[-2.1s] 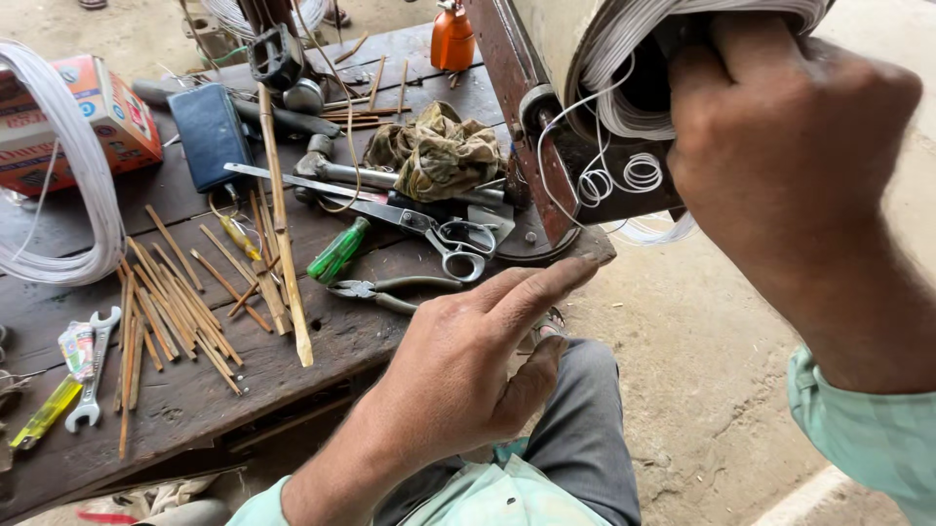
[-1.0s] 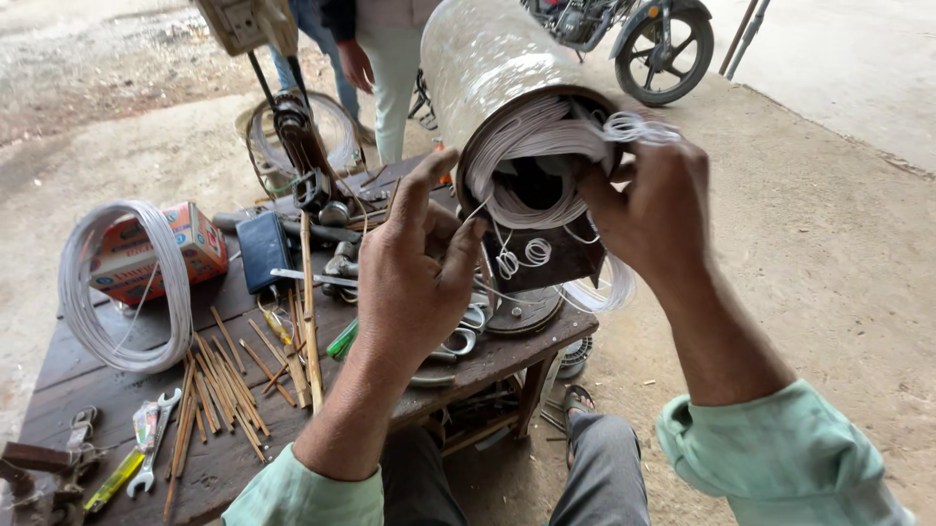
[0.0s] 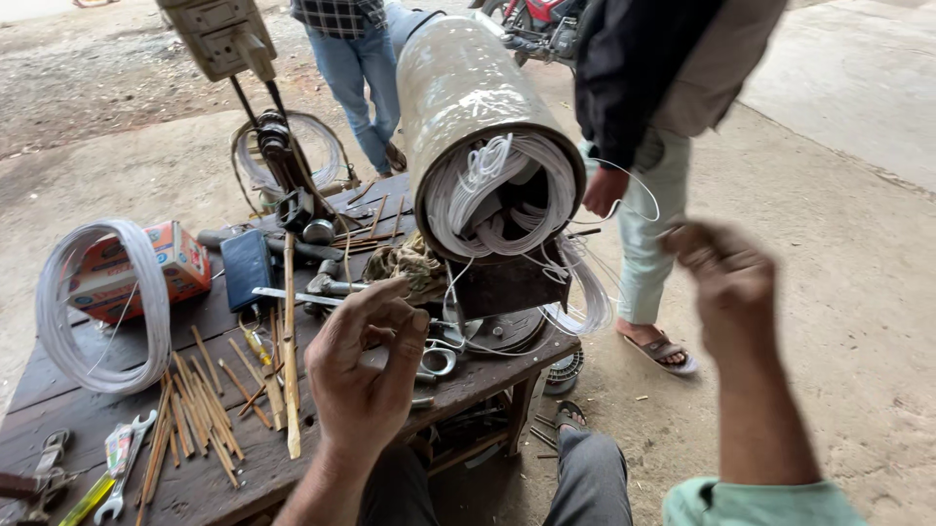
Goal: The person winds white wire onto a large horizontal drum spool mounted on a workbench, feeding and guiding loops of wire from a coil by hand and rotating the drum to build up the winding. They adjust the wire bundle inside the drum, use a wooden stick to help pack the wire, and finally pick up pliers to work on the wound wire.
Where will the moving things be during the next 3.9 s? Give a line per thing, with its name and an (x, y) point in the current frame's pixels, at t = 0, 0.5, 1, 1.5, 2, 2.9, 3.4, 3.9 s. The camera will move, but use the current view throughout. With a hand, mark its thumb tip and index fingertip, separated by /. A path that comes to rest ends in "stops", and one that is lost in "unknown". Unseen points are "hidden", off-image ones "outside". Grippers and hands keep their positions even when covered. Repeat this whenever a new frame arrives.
metal drum with white wire windings: (480, 129) (477, 129) (434, 128) (431, 135) stops
brown metal swivel stand: (500, 288) (501, 284) (468, 234) stops
coil of white wire: (579, 292) (579, 292) (579, 292) (501, 267) (535, 271) (547, 343) (494, 394) (478, 409)
left hand: (422, 316)/(399, 278) (468, 296)/(437, 256) (311, 273)/(336, 262) (469, 374)/(454, 338) (477, 348)/(483, 327) (439, 423)/(458, 415) (395, 438)/(427, 416) (360, 408)/(386, 437)
right hand: (682, 233)/(673, 227) (614, 221)/(609, 225) (557, 229)/(580, 195) (584, 166)/(572, 183) (643, 190)/(616, 186) (729, 373)/(701, 275) (696, 426)/(635, 340) (696, 374)/(632, 371)

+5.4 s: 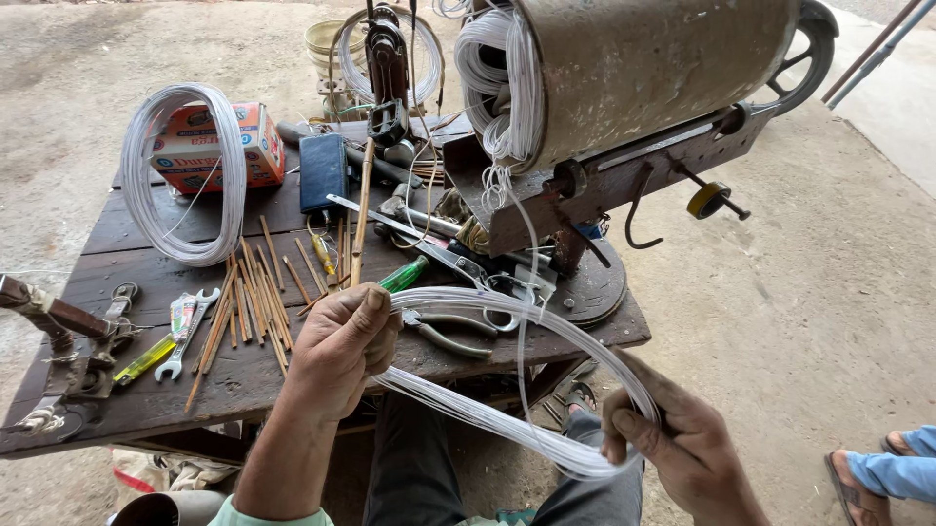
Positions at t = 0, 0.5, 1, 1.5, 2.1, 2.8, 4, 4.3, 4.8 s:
metal drum with white wire windings: (636, 70) (636, 70) (636, 70) (636, 70) (631, 67) (614, 82) (685, 64) stops
brown metal swivel stand: (592, 184) (592, 184) (592, 184) (592, 184) (599, 184) (562, 248) (655, 249) stops
coil of white wire: (509, 380) (514, 382) (519, 380) (496, 389) (424, 291) (482, 371) (695, 315) (723, 340) (696, 381)
left hand: (370, 297)/(390, 327) (364, 309)/(376, 329) (456, 393)/(406, 335) (530, 491)/(516, 454) (329, 347)/(339, 300) (371, 386)/(399, 354) (545, 234)/(582, 264) (635, 332)/(639, 343) (714, 329)/(723, 297)
right hand: (631, 420)/(621, 351) (692, 408)/(659, 370) (698, 422)/(674, 369) (644, 438)/(608, 370) (618, 249)/(624, 244) (664, 194)/(670, 200) (870, 343)/(866, 289) (771, 396)/(833, 321) (804, 429)/(777, 335)

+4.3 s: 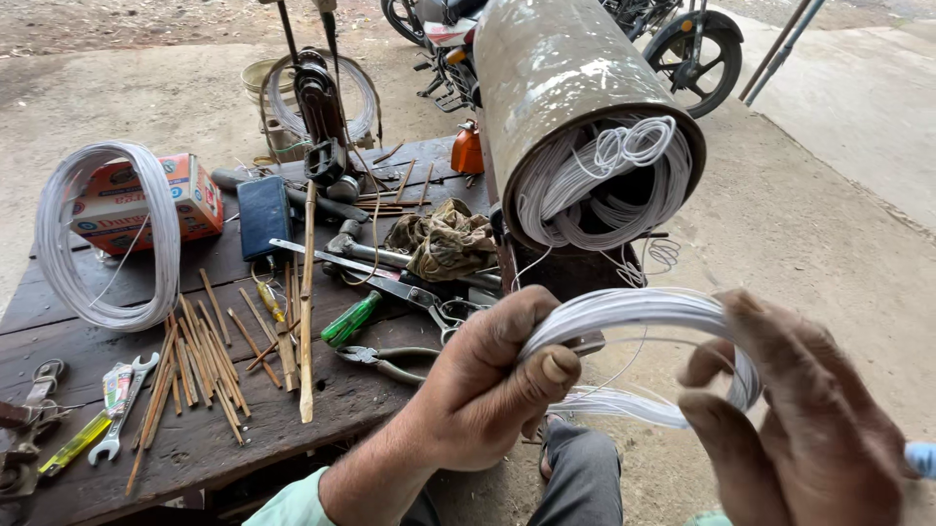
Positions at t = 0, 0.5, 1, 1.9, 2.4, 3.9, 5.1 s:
coil of white wire: (636, 355) (607, 403) (712, 469) (616, 384) (648, 443) (599, 380) (579, 395)
left hand: (558, 359)/(567, 366) (614, 354)/(624, 319) (688, 337)/(719, 332) (554, 259)/(580, 262) (656, 407)/(644, 377) (498, 300)/(526, 243) (637, 466)/(633, 228)
right hand: (692, 398)/(727, 326) (716, 428)/(683, 344) (594, 301)/(557, 314) (817, 452)/(747, 417) (660, 422)/(672, 399) (704, 410)/(685, 387) (654, 483)/(697, 396)

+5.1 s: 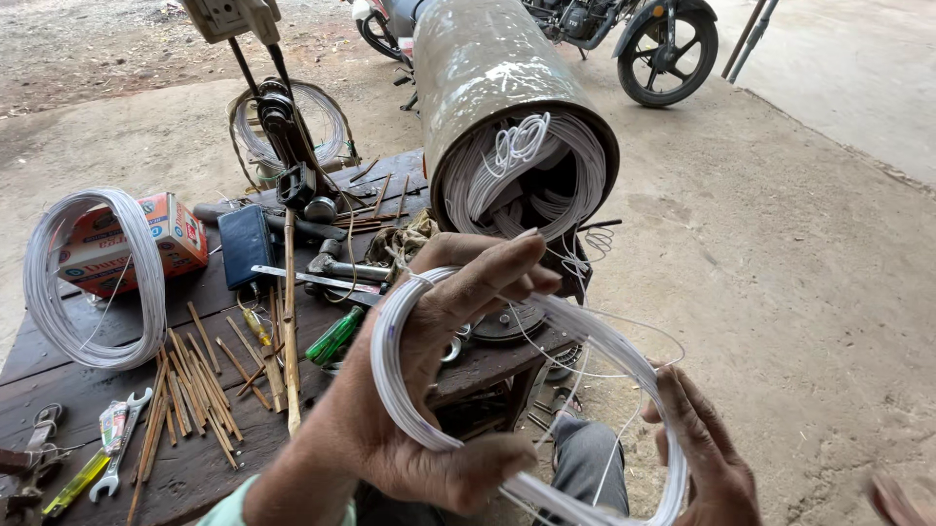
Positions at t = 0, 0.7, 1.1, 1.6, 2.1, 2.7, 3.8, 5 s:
coil of white wire: (529, 397) (517, 427) (532, 429) (489, 433) (494, 417) hidden (492, 380) (515, 409)
left hand: (536, 469)/(525, 230) outside/(524, 280) (559, 525)/(580, 351) (509, 444)/(528, 398) (545, 445)/(547, 424) (582, 466)/(558, 477) (514, 379)/(547, 265) (471, 368)/(556, 304)
right hand: (630, 479)/(670, 385) (611, 487)/(649, 393) (611, 491)/(654, 408) (581, 513)/(623, 424) (591, 475)/(647, 388) (551, 413)/(622, 369) (658, 440)/(679, 376) (686, 381)/(751, 375)

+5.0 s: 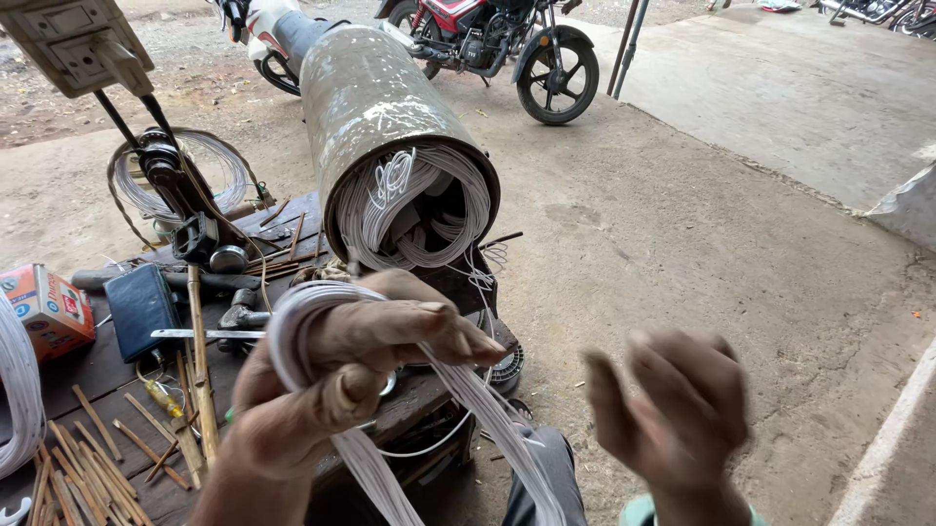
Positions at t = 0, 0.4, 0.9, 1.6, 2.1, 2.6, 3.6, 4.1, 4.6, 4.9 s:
coil of white wire: (409, 416) (429, 403) (549, 371) (520, 367) (520, 374) (516, 371) (495, 363) (525, 364) (527, 370) (512, 370)
left hand: (361, 385)/(439, 313) (346, 350)/(462, 298) (448, 359)/(454, 322) (412, 343)/(412, 317) (504, 319)/(450, 266) (447, 315)/(425, 272) (413, 150)/(440, 102) (373, 271)/(380, 257) (360, 289)/(381, 214) (411, 350)/(383, 317)
right hand: (587, 366)/(631, 349) (467, 437)/(476, 390) (582, 339)/(575, 309) (551, 347)/(549, 324) (576, 399)/(570, 358) (576, 389)/(566, 354) (525, 345)/(523, 322) (570, 355)/(561, 330) (538, 333)/(539, 309) (539, 327)/(535, 304)

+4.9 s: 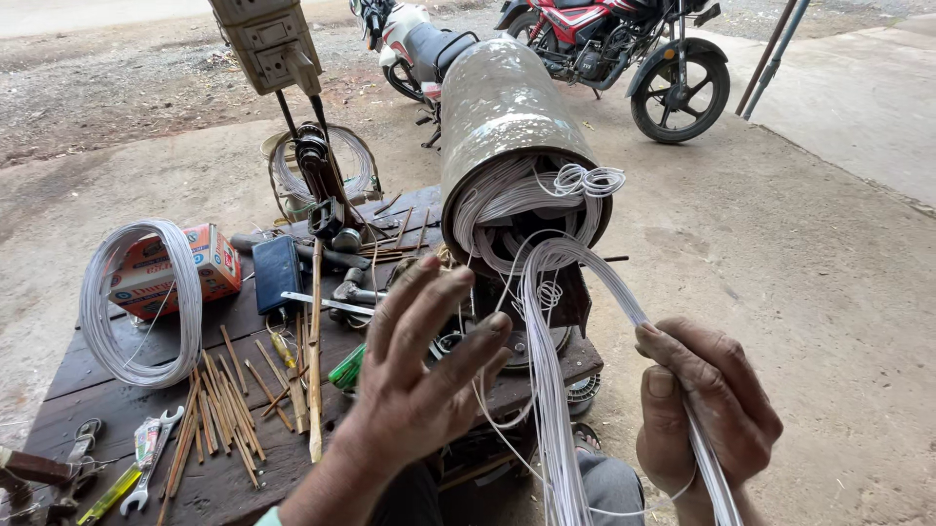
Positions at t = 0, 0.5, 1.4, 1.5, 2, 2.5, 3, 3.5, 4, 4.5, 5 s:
coil of white wire: (617, 394) (565, 392) (561, 372) (561, 373) (567, 367) (553, 361) (552, 351) (556, 360) (555, 374) (564, 332) (543, 368)
left hand: (513, 353)/(500, 316) (553, 365)/(524, 316) (537, 347)/(517, 300) (535, 347)/(516, 308) (475, 289)/(474, 240) (483, 271)/(479, 240) (483, 276)/(471, 247) (476, 303)/(489, 261) (467, 312)/(490, 262) (487, 316)/(498, 250) (469, 301)/(477, 247)
right hand: (655, 355)/(652, 330) (593, 337)/(592, 313) (551, 324)/(545, 275) (556, 320)/(552, 278) (572, 282)/(564, 251) (567, 272)/(567, 231) (593, 271)/(590, 244) (587, 263)/(570, 214) (578, 316)/(593, 249) (624, 271)/(595, 223) (582, 302)/(573, 233)

